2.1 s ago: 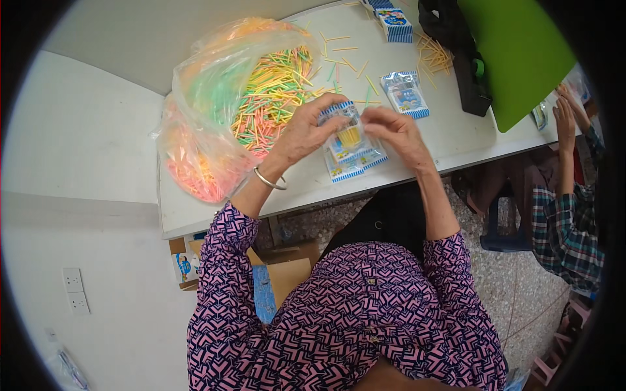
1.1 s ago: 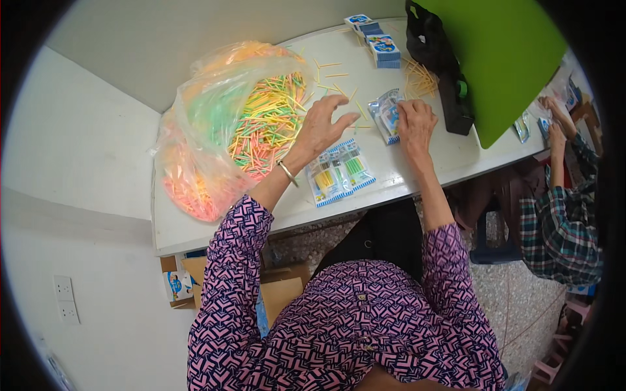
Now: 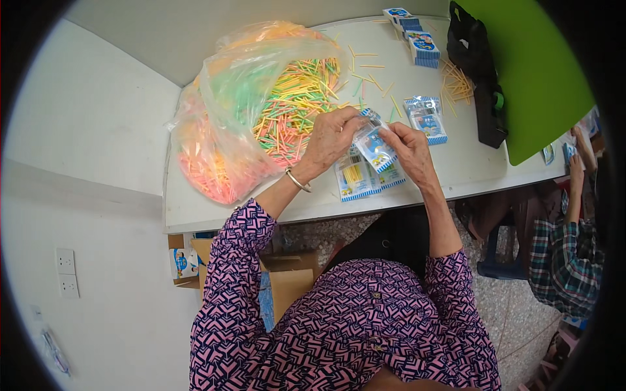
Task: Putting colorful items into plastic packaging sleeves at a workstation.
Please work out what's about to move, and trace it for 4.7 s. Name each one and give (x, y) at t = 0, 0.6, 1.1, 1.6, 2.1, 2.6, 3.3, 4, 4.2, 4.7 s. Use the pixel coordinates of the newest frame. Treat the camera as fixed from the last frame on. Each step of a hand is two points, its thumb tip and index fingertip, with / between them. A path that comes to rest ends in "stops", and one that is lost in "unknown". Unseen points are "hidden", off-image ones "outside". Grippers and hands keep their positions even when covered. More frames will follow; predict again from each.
blue-striped plastic sleeve: (374, 142) (388, 138) (393, 138) (402, 115) (377, 96) (379, 96) (382, 136) (384, 141) (379, 134) (362, 121)
bunch of yellow sticks: hidden hidden hidden (306, 71) (346, 104) (324, 91) (342, 86) (356, 100) (370, 110) (362, 127)
left hand: (362, 120)/(363, 122) (290, 91)/(288, 86) (290, 91)/(291, 85) (311, 69)/(313, 72) (356, 98)/(357, 96) (331, 93)/(335, 95) (346, 75)/(361, 85) (365, 100)/(377, 104) (354, 94)/(368, 95) (356, 105)/(359, 94)
right hand: (381, 132)/(380, 138) (399, 135)/(398, 144) (403, 135)/(401, 145) (403, 121)/(396, 127) (377, 98)/(370, 101) (388, 97)/(384, 102) (391, 130)/(395, 139) (391, 138)/(387, 142) (390, 132)/(385, 136) (373, 119)/(368, 123)

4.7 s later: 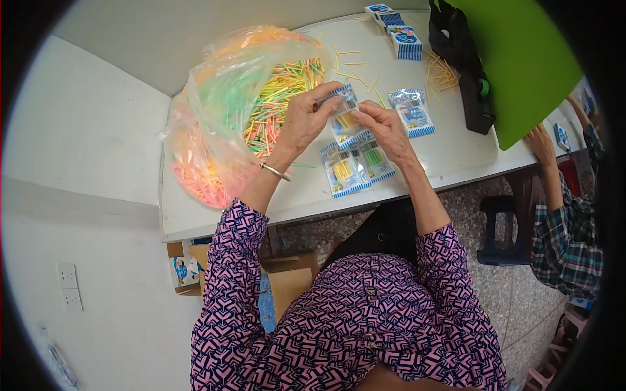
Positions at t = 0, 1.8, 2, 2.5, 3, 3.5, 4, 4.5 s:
blue-striped plastic sleeve: (344, 116) (403, 126) (392, 128) (375, 140) (345, 156) (340, 163) stops
blue-striped plastic sleeve: (412, 111) (412, 111) (412, 111) (412, 111) (412, 111) (407, 105) (375, 132) (363, 137)
bunch of yellow sticks: (345, 122) (401, 133) (390, 133) (375, 148) (345, 159) (340, 161) stops
single yellow stick: hidden hidden (329, 86) (366, 109) hidden hidden hidden hidden
left hand: (339, 101)/(341, 91) (342, 119)/(347, 114) (324, 105)/(328, 98) (361, 105)/(362, 96) (339, 145)/(336, 141) (358, 119)/(347, 97) (360, 122)/(361, 119) (337, 114)/(340, 114)
right hand: (356, 114)/(353, 119) (402, 129)/(395, 134) (391, 134)/(388, 144) (378, 147)/(375, 154) (402, 117)/(403, 115) (420, 104)/(425, 96) (382, 128)/(382, 123) (375, 133)/(374, 136)

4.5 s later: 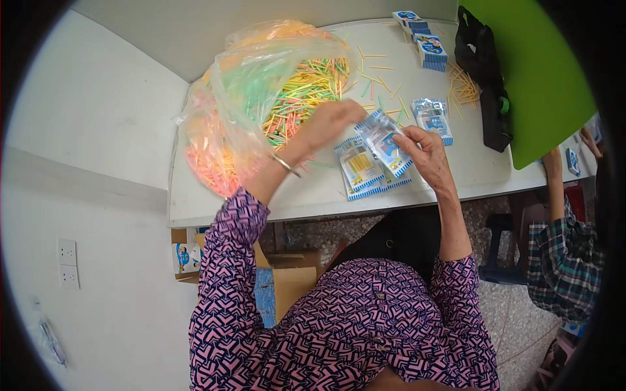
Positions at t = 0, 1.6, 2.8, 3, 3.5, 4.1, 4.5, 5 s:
blue-striped plastic sleeve: (385, 143) (374, 131) (380, 140) (379, 141) (377, 149) (383, 153) (382, 156) (380, 152)
bunch of green and yellow sticks: hidden (309, 86) (335, 83) (348, 98) (350, 107) (348, 114) (343, 115) (351, 114)
left hand: (360, 117)/(362, 117) (312, 76)/(317, 77) (338, 70)/(347, 76) (350, 87)/(356, 93) (359, 105)/(362, 108) (359, 110)/(369, 113) (349, 109)/(359, 114) (363, 114)/(374, 117)
right hand: (396, 140)/(395, 142) (382, 130)/(379, 141) (388, 140)/(380, 143) (387, 140)/(378, 140) (385, 147)/(379, 148) (393, 147)/(392, 159) (391, 152)/(392, 161) (387, 147)/(382, 155)

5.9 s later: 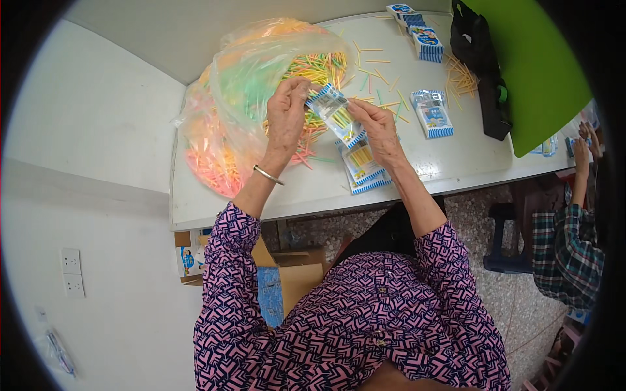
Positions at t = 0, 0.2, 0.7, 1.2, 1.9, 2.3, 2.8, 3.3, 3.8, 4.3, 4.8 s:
blue-striped plastic sleeve: (336, 115) (343, 120) (354, 125) (367, 134) (371, 141) (366, 160) stops
blue-striped plastic sleeve: (431, 112) (431, 112) (431, 112) (431, 112) (431, 112) (431, 112) (401, 116) (381, 145) (387, 130) (395, 132) (401, 131)
bunch of green and yellow sticks: (340, 120) (344, 125) (353, 131) (364, 138) (368, 147) (361, 161) stops
left hand: (303, 84)/(314, 82) (321, 93)/(329, 93) (350, 118)/(345, 96) (362, 131)/(357, 106) (367, 138)/(360, 106) (358, 148)/(351, 120) (389, 111)/(381, 96) (368, 127)/(369, 127) (308, 75)/(306, 69) (307, 81)/(307, 71) (302, 83)/(305, 77)
right hand: (350, 109)/(343, 103) (355, 111)/(345, 104) (360, 133)/(353, 130) (364, 144)/(358, 139) (374, 145)/(365, 133) (434, 115)/(445, 109) (413, 120)/(417, 108) (389, 135)/(390, 137) (398, 128)/(399, 132) (409, 132)/(407, 134) (414, 132)/(411, 138)

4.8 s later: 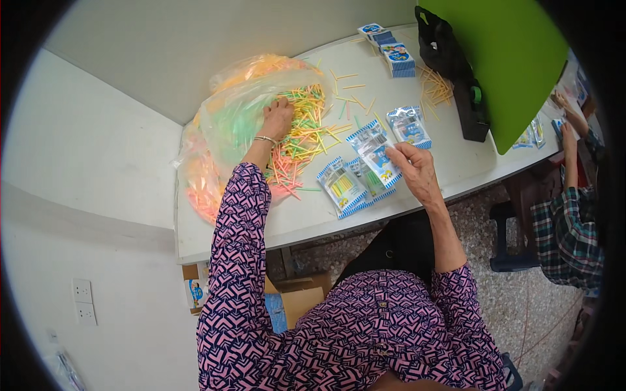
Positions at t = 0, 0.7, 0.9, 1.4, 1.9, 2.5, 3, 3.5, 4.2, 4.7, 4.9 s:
blue-striped plastic sleeve: (376, 152) (354, 139) (358, 139) (365, 140) (358, 149) (366, 158) (367, 166) (369, 166) (326, 137) (315, 134) (320, 134)
bunch of orange, yellow and green sticks: hidden (283, 114) (300, 122) (294, 112) (306, 117) (324, 128) (329, 130) (334, 135) (329, 143) (319, 140) (322, 139)
left hand: (288, 117)/(290, 110) (273, 100)/(283, 98) (291, 110)/(299, 106) (305, 112)/(306, 108) (290, 100)/(299, 101) (313, 107)/(322, 112) (318, 108)/(328, 112) (329, 125)/(340, 130) (294, 113)/(305, 109) (306, 121)/(308, 106) (315, 121)/(316, 107)
right hand: (389, 152)/(388, 157) (363, 137)/(363, 150) (367, 138)/(367, 151) (375, 139)/(375, 152) (369, 147)/(365, 154) (374, 155)/(376, 164) (376, 159)/(379, 169) (378, 163)/(373, 167) (334, 134)/(331, 132) (320, 134)/(315, 130) (323, 136)/(320, 135)

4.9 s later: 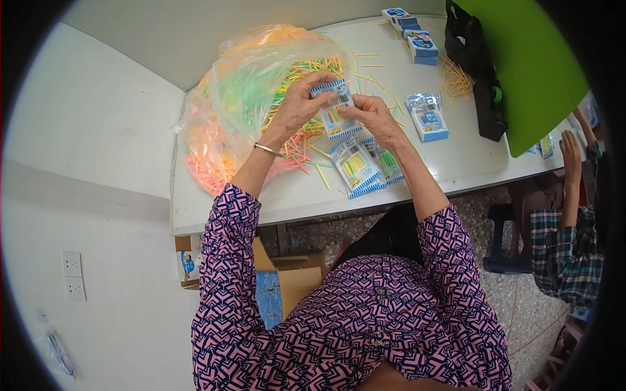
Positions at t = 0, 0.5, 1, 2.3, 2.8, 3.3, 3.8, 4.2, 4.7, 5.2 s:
blue-striped plastic sleeve: (336, 109) (349, 121) (358, 159) (361, 166) stops
blue-striped plastic sleeve: (426, 116) (426, 116) (426, 116) (426, 116) (429, 117) (415, 104) (394, 123) (385, 129) stops
bunch of orange, yellow and green sticks: (336, 115) (348, 131) (359, 160) (361, 166) stops
left hand: (334, 95)/(336, 81) (354, 111)/(353, 95) (358, 146)/(358, 129) (340, 115)/(347, 103) (349, 111)/(354, 104) (281, 113)/(285, 105) (299, 93)/(298, 90) (298, 90)/(299, 88) (309, 94)/(302, 88) (307, 80)/(304, 76)
right hand: (340, 111)/(336, 110) (350, 129)/(349, 131) (414, 106)/(426, 97) (429, 112)/(440, 103) (436, 110)/(441, 104) (419, 101)/(421, 101) (398, 120)/(394, 120) (384, 127)/(382, 128) (384, 129)/(382, 134) (383, 129)/(380, 134)

